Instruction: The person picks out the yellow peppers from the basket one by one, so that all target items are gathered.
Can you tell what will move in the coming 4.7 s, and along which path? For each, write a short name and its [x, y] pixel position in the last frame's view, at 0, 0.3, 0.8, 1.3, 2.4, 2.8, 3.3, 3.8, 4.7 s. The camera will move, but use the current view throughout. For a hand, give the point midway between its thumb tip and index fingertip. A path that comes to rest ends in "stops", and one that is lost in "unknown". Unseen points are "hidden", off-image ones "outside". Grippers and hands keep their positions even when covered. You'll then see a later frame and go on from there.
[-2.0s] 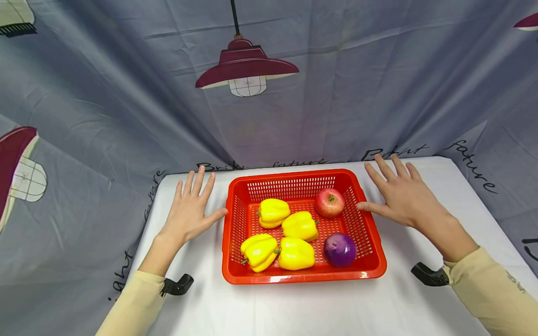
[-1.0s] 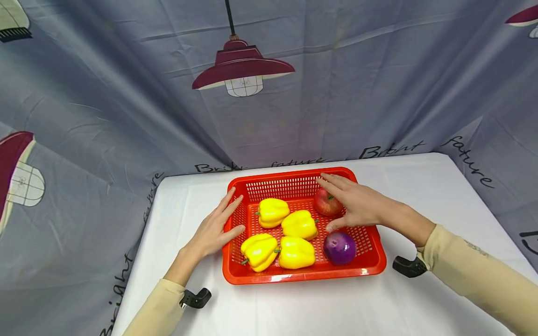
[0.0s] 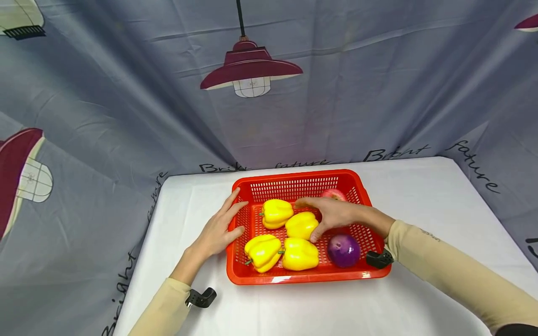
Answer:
yellow bell pepper: [302, 226] [302, 226] [300, 226] [303, 223] [309, 211] [321, 205] [341, 197] [365, 192] [403, 194]
right hand: [305, 222] [302, 227] [300, 229] [302, 226] [309, 212] [320, 203] [341, 194] [369, 186] [406, 188]

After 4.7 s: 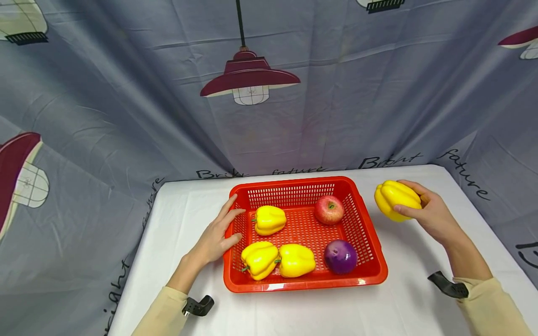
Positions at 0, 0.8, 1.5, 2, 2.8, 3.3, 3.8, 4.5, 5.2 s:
yellow bell pepper: [398, 201] [393, 216] [387, 217] stops
right hand: [401, 195] [399, 209] [394, 211] [395, 210] [403, 210] [406, 210] [400, 210] [375, 203] [332, 204]

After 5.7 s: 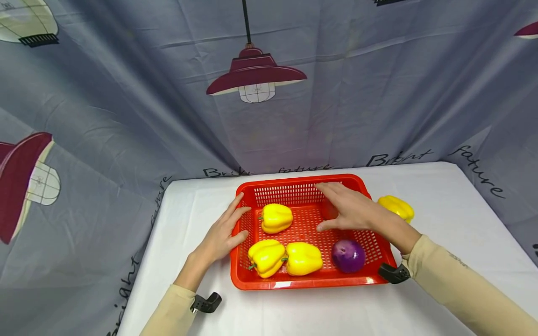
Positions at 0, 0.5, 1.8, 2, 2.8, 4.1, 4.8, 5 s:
yellow bell pepper: [277, 218] [277, 218] [277, 218] [276, 218] [278, 217] [301, 203] [331, 198] [343, 197]
right hand: [321, 207] [303, 213] [279, 215] [276, 217] [278, 219] [300, 204] [330, 198] [343, 197]

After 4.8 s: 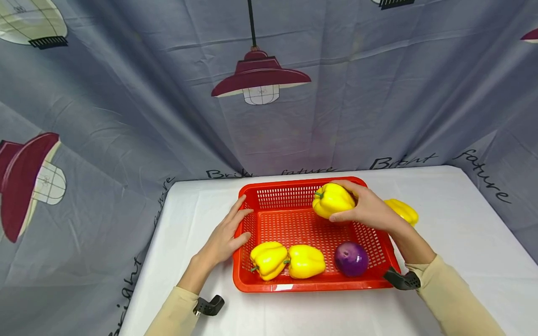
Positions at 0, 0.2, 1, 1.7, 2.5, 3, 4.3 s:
yellow bell pepper: [334, 201] [346, 200] [405, 208] [454, 231] [444, 219] [436, 213] [434, 212]
right hand: [334, 201] [347, 200] [411, 205] [460, 227] [455, 215] [448, 209] [451, 211]

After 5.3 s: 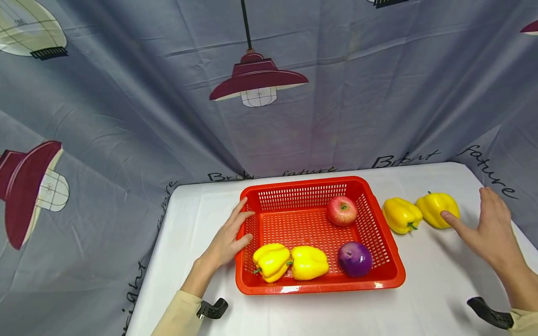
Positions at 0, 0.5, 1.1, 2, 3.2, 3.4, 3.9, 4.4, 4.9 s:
right hand: [472, 203] [449, 207] [410, 212] [347, 221] [297, 239] [289, 240] [277, 247] [272, 251] [272, 256]

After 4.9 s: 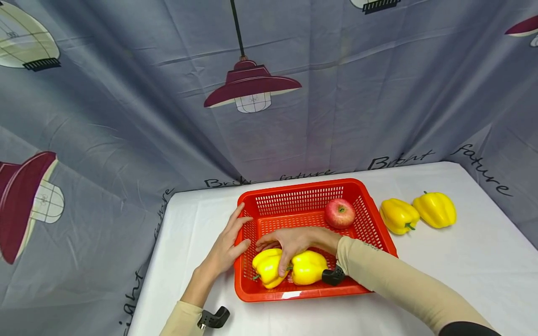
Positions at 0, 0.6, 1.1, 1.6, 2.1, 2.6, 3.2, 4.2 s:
yellow bell pepper: [271, 267] [270, 267] [271, 260] [275, 246] [294, 232] [315, 232] [344, 225] [409, 226]
right hand: [271, 262] [273, 268] [272, 263] [277, 249] [296, 233] [316, 231] [346, 223] [419, 223]

